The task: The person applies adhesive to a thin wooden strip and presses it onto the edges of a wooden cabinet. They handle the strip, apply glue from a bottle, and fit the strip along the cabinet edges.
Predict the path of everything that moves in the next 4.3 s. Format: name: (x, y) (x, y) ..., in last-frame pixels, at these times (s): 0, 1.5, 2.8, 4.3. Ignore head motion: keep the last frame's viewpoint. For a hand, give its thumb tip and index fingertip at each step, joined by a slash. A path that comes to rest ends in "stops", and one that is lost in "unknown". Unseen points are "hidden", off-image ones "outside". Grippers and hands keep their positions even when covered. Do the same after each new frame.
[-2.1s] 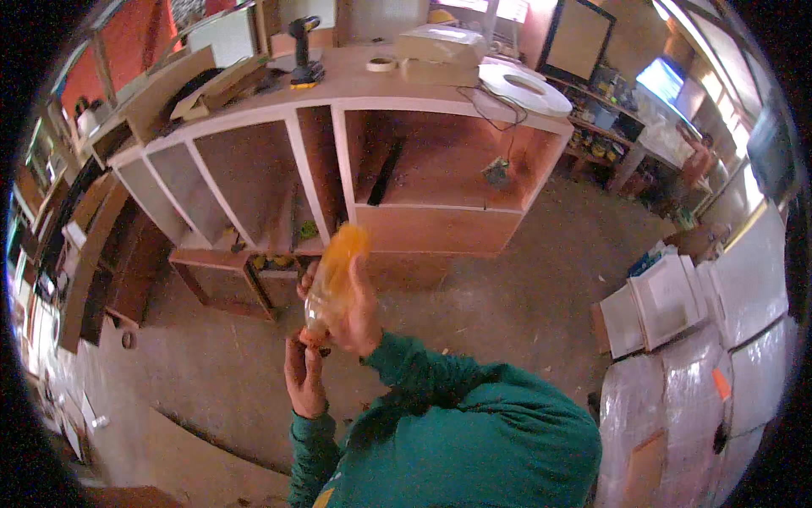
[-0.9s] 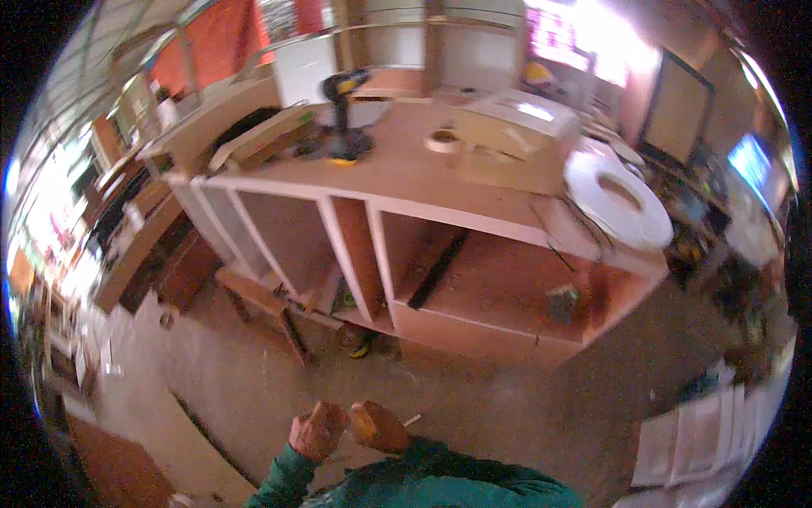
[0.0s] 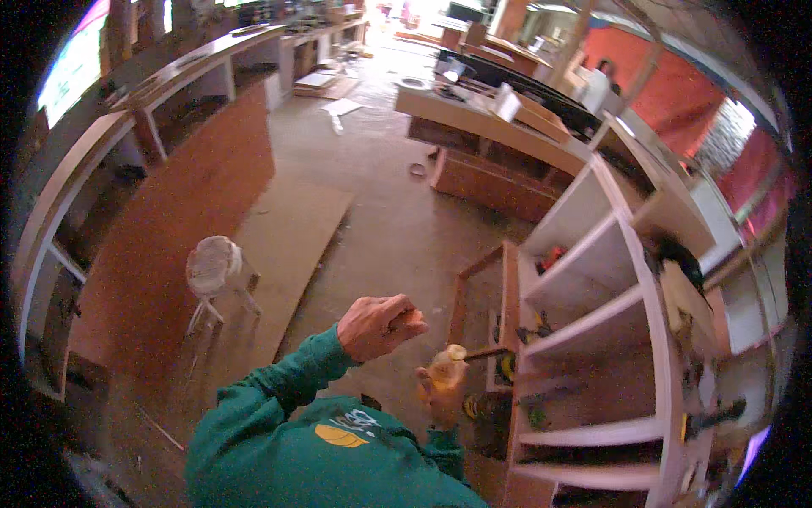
clear bottle of amber glue: (444, 372) (383, 137) (353, 58) (416, 77)
small orange bottle cap: (415, 316) (242, 37) hidden hidden
thin wooden edging strip: hidden (263, 84) (348, 39) (416, 81)
left hand: (418, 326)/(408, 314) (245, 39)/(236, 35) (347, 25)/(351, 26) (389, 96)/(391, 100)
right hand: (413, 371)/(442, 357) (373, 137)/(379, 134) (345, 59)/(350, 59) (411, 76)/(421, 81)

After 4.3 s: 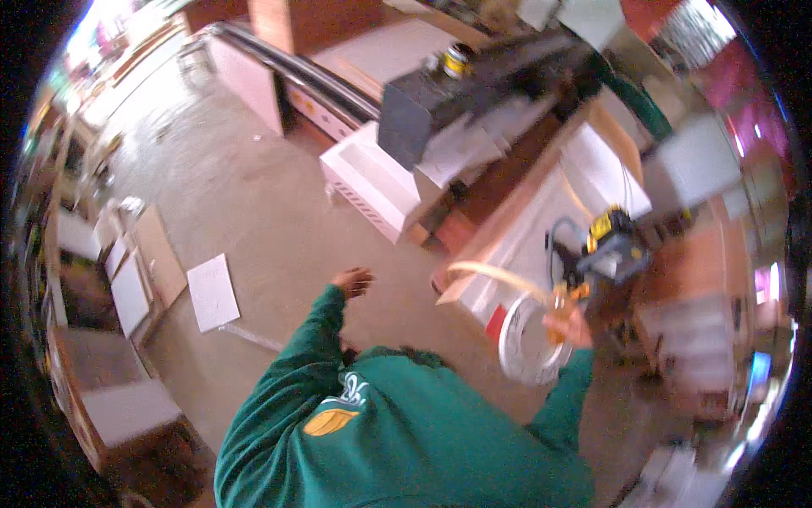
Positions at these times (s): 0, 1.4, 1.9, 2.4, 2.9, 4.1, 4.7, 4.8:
clear bottle of amber glue: (558, 315) (224, 114) (202, 89) (189, 74) hidden hidden (120, 71) (118, 75)
left hand: (362, 268)/(370, 269) (204, 237)/(206, 246) (150, 159)/(153, 162) (153, 157)/(155, 166) (118, 126)/(120, 130) (90, 108)/(92, 109) unknown
right hand: (547, 322)/(551, 298) (217, 122)/(221, 113) (222, 120)/(231, 114) (184, 81)/(188, 74) (172, 96)/(178, 93) (139, 86)/(144, 84) (118, 74)/(120, 71) (116, 77)/(118, 75)

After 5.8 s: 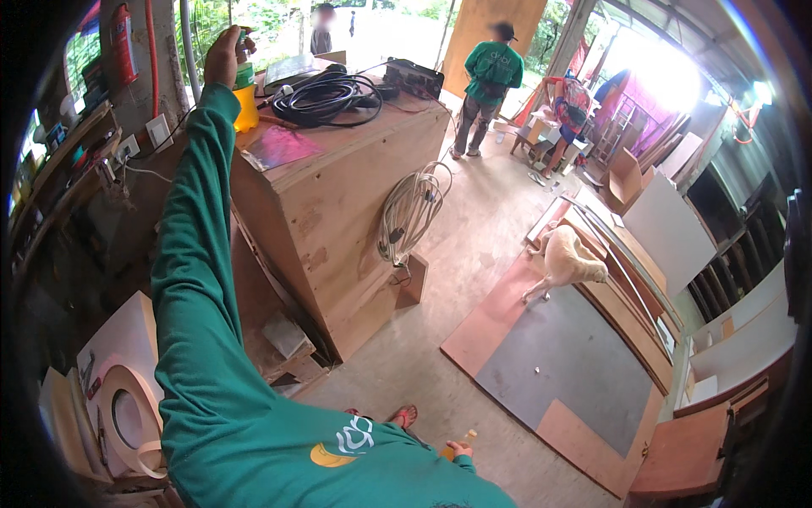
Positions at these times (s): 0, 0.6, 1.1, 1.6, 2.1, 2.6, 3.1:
clear bottle of amber glue: (457, 446) (450, 436) (449, 430) (452, 467) (475, 500) outside outside
left hand: (231, 27)/(248, 28) (238, 24)/(240, 32) (270, 38)/(257, 34) (194, 154)/(199, 138) (481, 428)/(473, 433) (475, 427)/(467, 425) (588, 466)/(584, 462)
right hand: (445, 442)/(455, 441) (440, 430)/(454, 428) (438, 425)/(449, 421) (442, 458)/(456, 459) (470, 496)/(477, 499) outside outside

